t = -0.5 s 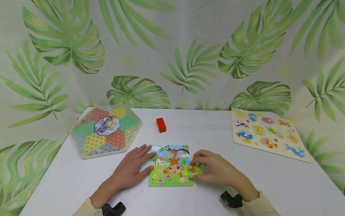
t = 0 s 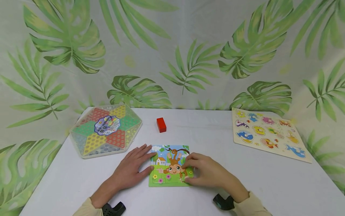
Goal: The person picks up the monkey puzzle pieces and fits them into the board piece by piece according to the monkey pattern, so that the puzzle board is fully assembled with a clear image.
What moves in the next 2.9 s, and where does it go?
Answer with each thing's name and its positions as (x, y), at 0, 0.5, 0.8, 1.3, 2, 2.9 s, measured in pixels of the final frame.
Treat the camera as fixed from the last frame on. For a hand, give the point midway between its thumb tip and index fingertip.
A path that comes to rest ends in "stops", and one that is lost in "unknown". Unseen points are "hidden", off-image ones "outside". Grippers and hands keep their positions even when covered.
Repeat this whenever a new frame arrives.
right hand: (186, 174) (183, 176) (182, 177) (182, 176) (201, 164) (250, 148)

